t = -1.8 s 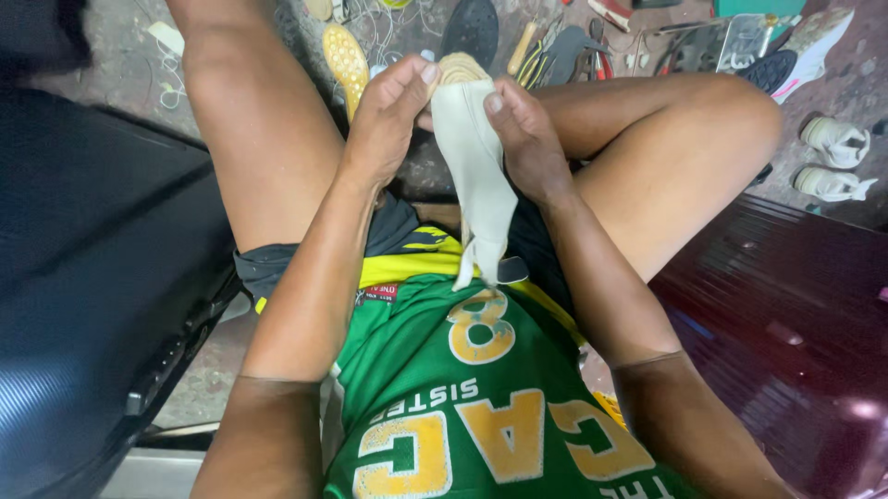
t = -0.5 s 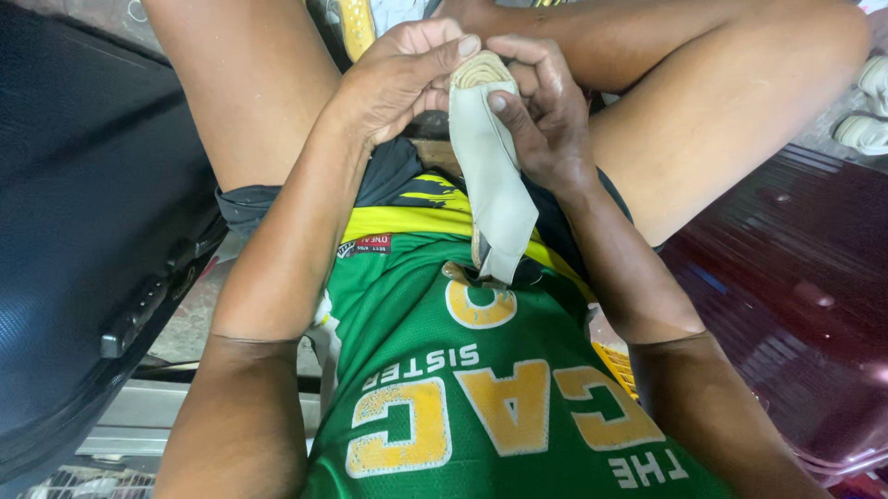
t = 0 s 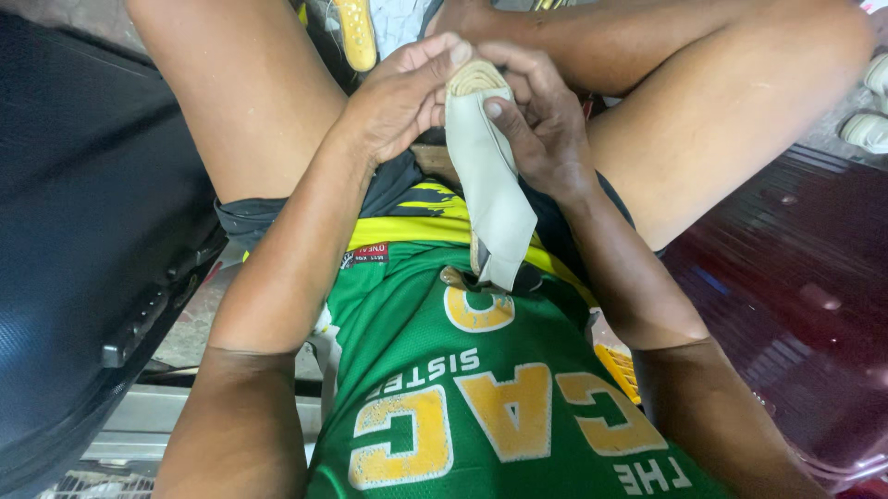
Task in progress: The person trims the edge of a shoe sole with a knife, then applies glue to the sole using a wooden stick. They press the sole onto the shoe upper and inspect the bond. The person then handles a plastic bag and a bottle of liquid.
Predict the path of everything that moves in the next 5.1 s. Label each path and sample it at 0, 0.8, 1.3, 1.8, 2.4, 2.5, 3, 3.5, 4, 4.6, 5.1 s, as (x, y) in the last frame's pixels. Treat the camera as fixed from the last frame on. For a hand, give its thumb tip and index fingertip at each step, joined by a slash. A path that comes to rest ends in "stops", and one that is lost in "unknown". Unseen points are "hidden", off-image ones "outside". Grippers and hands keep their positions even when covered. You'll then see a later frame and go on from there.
white wedge sandal with woven sole: (487, 166) (457, 194) (453, 192) (473, 189) (559, 150) (552, 138) (491, 91) (493, 100) (522, 73) (526, 57) (500, 62)
left hand: (455, 45)/(478, 62) (440, 73)/(477, 85) (416, 57)/(467, 88) (443, 56)/(469, 59) (494, 79)/(522, 30) (489, 62)/(510, 30) (486, 17)/(482, 22) (472, 18)/(476, 24) outside/(486, 8) (518, 97)/(515, 84) (489, 97)/(496, 83)
right hand: (488, 100)/(496, 43) (448, 137)/(461, 84) (446, 133)/(452, 86) (467, 122)/(472, 71) (524, 76)/(492, 86) (548, 63)/(504, 73) (514, 75)/(526, 42) (511, 89)/(523, 63) (551, 45)/(563, 26) (543, 39)/(564, 20) (521, 60)/(515, 23)

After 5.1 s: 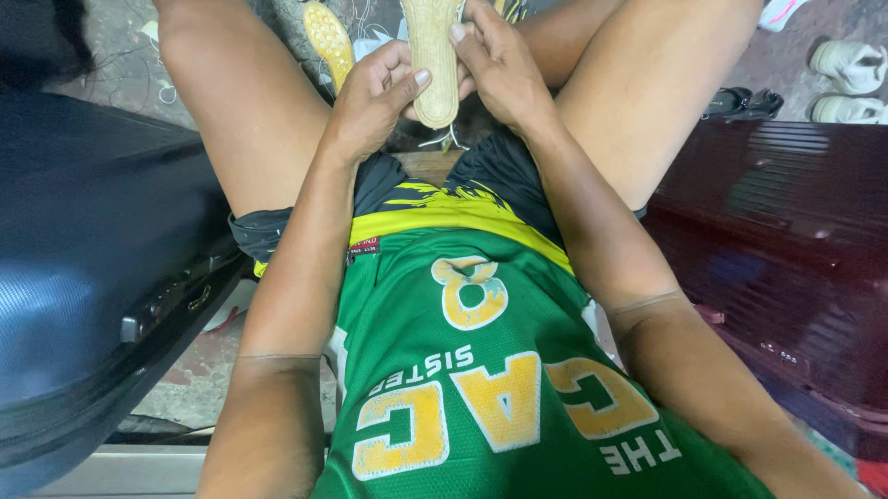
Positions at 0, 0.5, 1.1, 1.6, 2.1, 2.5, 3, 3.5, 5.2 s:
white wedge sandal with woven sole: (433, 44) (419, 35) outside outside outside outside outside outside outside
left hand: (429, 74)/(434, 63) (425, 95)/(423, 59) (340, 13)/outside outside outside outside outside outside/(381, 1) outside/(404, 8)
right hand: (450, 39)/(441, 13) (610, 32)/(623, 1) (611, 85)/(619, 74) (557, 24)/(581, 11) (550, 49)/(562, 45) (583, 32)/outside outside outside unknown

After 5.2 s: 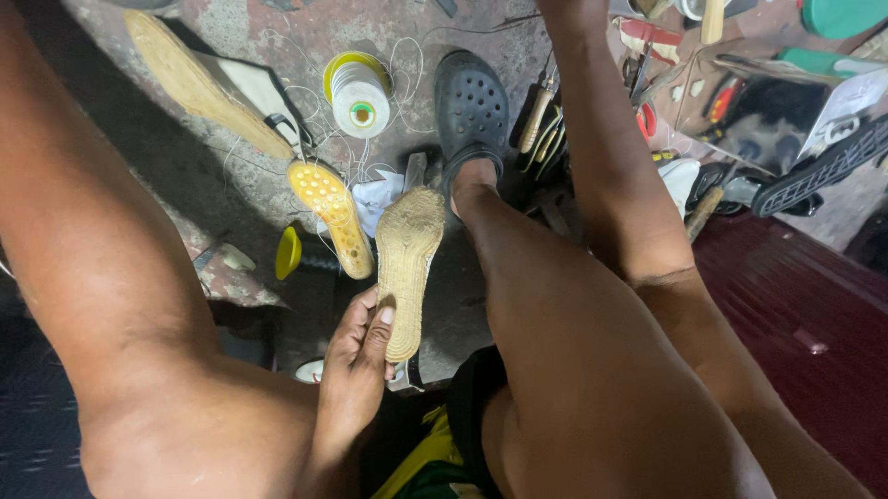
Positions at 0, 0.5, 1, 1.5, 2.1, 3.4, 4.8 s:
white wedge sandal with woven sole: (407, 263) (403, 270) (388, 261) (409, 256) (418, 230) (423, 212) (436, 206)
white plastic bag with blue label: (621, 200) (621, 200) (621, 200) (621, 200) (621, 200) (573, 124) (593, 151)
left hand: (388, 309)/(399, 289) (385, 309)/(394, 291) (380, 309)/(379, 290) (407, 329)/(395, 286) (415, 312)/(396, 263) (402, 284)/(394, 245) (410, 263)/(412, 236)

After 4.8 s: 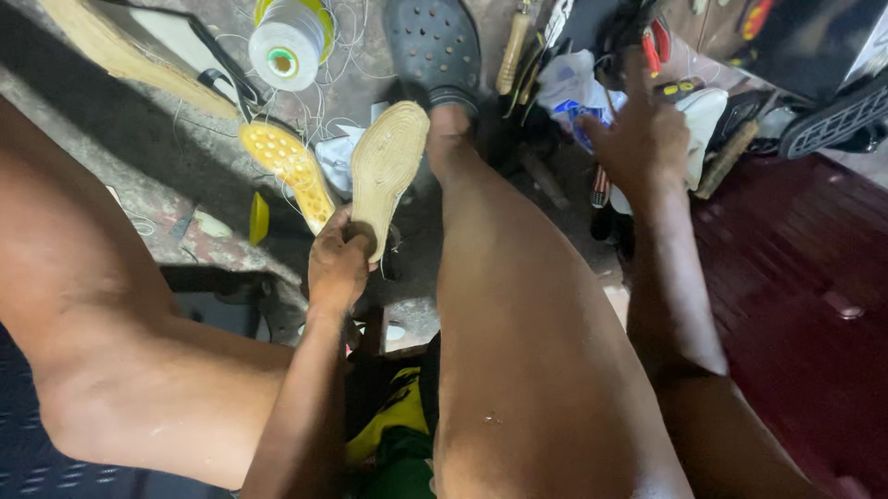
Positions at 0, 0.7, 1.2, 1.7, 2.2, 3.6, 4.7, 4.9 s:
white wedge sandal with woven sole: (384, 173) (369, 141) (361, 121) (361, 121) (361, 121) (361, 121) (384, 251) (327, 469)
white plastic bag with blue label: (576, 94) (620, 154) stops
glass jar of amber glue: hidden hidden hidden hidden hidden (394, 120) (624, 199) (744, 304)
long thin wooden stick: hidden (487, 57) hidden hidden hidden hidden hidden (871, 405)
left hand: (363, 239)/(368, 207) (358, 224)/(339, 190) (381, 129)/(383, 142) (189, 85)/(256, 121) (329, 104)/(268, 43) (428, 154)/(400, 69) (382, 237)/(359, 157) (307, 403)/(307, 341)
right hand: (587, 110)/(628, 64) (482, 33)/(456, 53) (400, 144)/(412, 144) unknown

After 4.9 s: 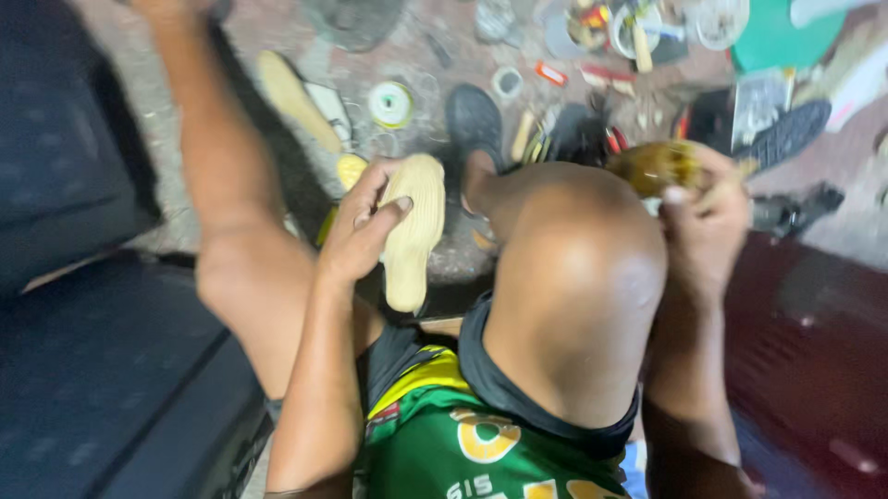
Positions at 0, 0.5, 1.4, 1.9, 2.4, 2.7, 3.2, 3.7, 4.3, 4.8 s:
white wedge sandal with woven sole: (412, 229) (314, 425) (499, 497) (476, 412) outside outside outside outside (261, 426) (285, 422)
glass jar of amber glue: (655, 169) (619, 227) (532, 300) (516, 275) (491, 283) (450, 286) (392, 295) stops
long thin wooden stick: (721, 189) (691, 240) (608, 379) (599, 342) (561, 350) (487, 355) (373, 367) (500, 295) (555, 362) (508, 367)
left hand: (404, 203)/(413, 165) (286, 373)/(309, 343) (447, 455)/(474, 415) (418, 360)/(444, 338) (398, 419)/(426, 414) outside/(330, 490) outside outside (236, 360)/(248, 364) (288, 357)/(276, 367)
right hand: (666, 182)/(679, 155) (590, 347)/(653, 249) (548, 402)/(580, 369) (537, 371)/(560, 324) (513, 371)/(532, 320) (457, 375)/(466, 325) (362, 379)/(341, 336) (507, 320)/(507, 307) (480, 346)/(469, 329) (443, 358)/(443, 353)

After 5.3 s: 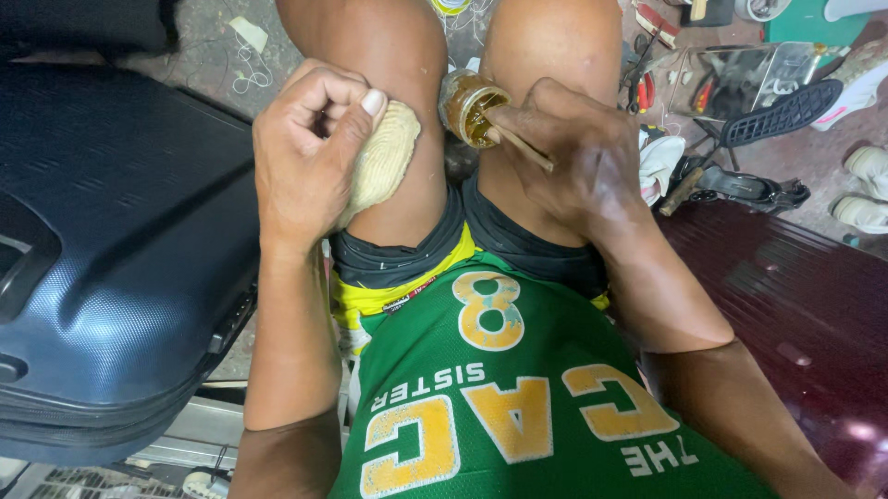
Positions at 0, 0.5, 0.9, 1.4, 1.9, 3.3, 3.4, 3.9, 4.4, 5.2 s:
white wedge sandal with woven sole: (379, 161) (376, 162) (375, 157) (368, 162) (367, 162) (365, 165) stops
long thin wooden stick: (520, 146) (620, 82) (716, 141) (539, 107) (517, 129) (504, 142) (501, 136) (524, 111) (510, 121) (518, 102)
left hand: (377, 99)/(364, 112) (377, 96)/(370, 108) (372, 88)/(374, 104) (369, 85)/(376, 101) (370, 88)/(374, 106) (374, 87)/(372, 108) (375, 86)/(371, 110) (374, 85)/(371, 109) (372, 84)/(370, 106) (355, 93)/(367, 113)
right hand: (504, 130)/(502, 110) (583, 103)/(570, 105) (717, 123)/(719, 107) (459, 107)/(463, 96) (435, 118)/(444, 112) (438, 119)/(447, 116) (428, 113)/(437, 108) (439, 107)/(443, 105) stops

